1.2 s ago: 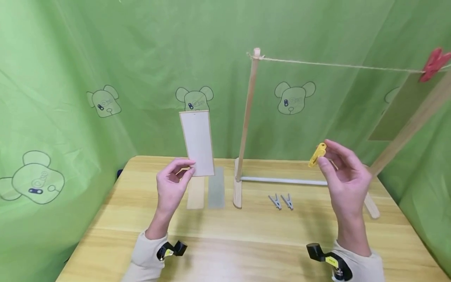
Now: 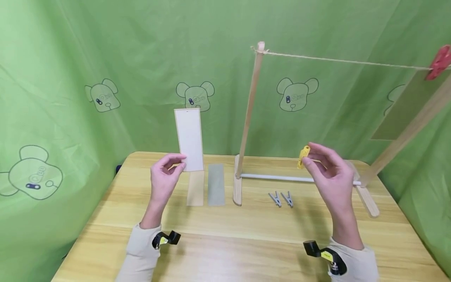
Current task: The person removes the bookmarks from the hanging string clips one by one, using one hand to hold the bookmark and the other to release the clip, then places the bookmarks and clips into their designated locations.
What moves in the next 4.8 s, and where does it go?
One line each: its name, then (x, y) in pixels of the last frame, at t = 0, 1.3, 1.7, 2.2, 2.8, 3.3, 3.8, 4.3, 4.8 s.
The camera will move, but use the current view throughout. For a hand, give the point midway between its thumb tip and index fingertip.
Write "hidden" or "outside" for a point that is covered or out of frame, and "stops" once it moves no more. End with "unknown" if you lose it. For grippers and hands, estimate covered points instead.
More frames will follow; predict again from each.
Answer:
cream paper bookmark: (190, 140) (186, 148) (181, 150) (184, 155) (186, 162) (187, 165) (185, 172) (185, 177) (183, 181)
yellow clothespin: (304, 157) (286, 164) (283, 165) (278, 169) (276, 173) (273, 177) (270, 181) (267, 186) (265, 190)
left hand: (197, 160) (193, 165) (190, 167) (192, 170) (190, 177) (189, 179) (187, 184) (185, 187) (184, 191)
right hand: (317, 154) (297, 159) (294, 160) (290, 163) (286, 168) (282, 171) (280, 175) (277, 181) (275, 184)

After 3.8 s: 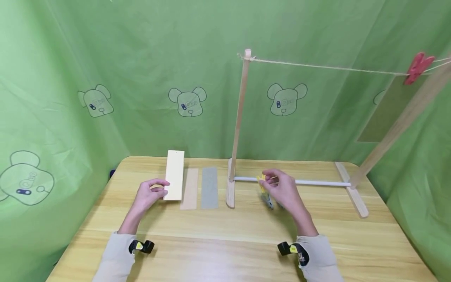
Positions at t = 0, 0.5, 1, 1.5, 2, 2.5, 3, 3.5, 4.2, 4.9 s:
cream paper bookmark: (174, 175) (174, 180) (172, 184) (172, 185) (172, 185) (172, 185) (173, 188) (167, 192) stops
yellow clothespin: (261, 183) (259, 189) (257, 193) (256, 196) (253, 198) (252, 199) (253, 201) stops
left hand: (180, 187) (178, 191) (177, 195) (177, 196) (176, 197) (176, 197) (176, 196) (176, 191) (188, 178) (205, 168)
right hand: (271, 177) (269, 183) (267, 186) (265, 190) (262, 192) (262, 194) (263, 192) (265, 188) (272, 175) (286, 165)

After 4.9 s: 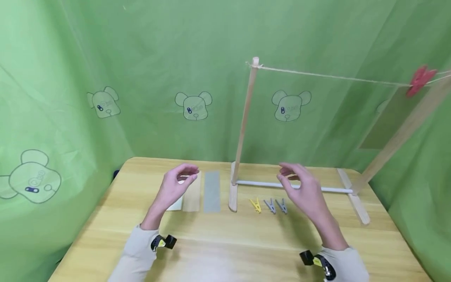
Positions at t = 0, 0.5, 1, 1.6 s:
left hand: (209, 171) (230, 171) (257, 171) (279, 170)
right hand: (290, 170) (306, 167) (323, 164) (336, 161)

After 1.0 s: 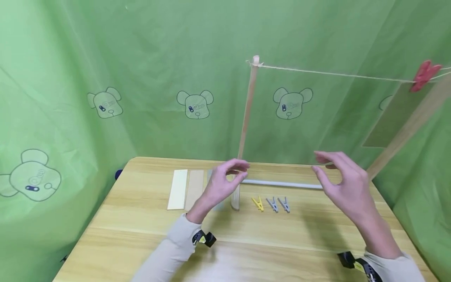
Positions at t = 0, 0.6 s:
left hand: (259, 169) (281, 168)
right hand: (324, 162) (338, 158)

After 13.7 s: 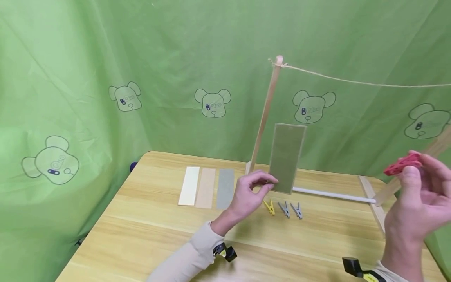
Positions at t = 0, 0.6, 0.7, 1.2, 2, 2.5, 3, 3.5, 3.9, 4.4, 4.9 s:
olive green paper bookmark: (286, 159) (257, 153) (252, 153) (230, 148) (209, 142) (193, 138) (182, 138) (180, 141) (180, 146) (179, 153) (174, 158)
red clothespin: (402, 165) (382, 170) (379, 170) (373, 171) (373, 173) (370, 174) (365, 174) (361, 175) (357, 177) (349, 179) (339, 182)
left hand: (285, 183) (263, 178) (258, 178) (240, 174) (220, 167) (204, 161) (194, 158) (189, 161) (188, 164) (185, 169) (180, 173)
right hand: (421, 161) (401, 167) (397, 167) (390, 168) (390, 171) (387, 171) (380, 171) (375, 171) (370, 173) (361, 174) (351, 178)

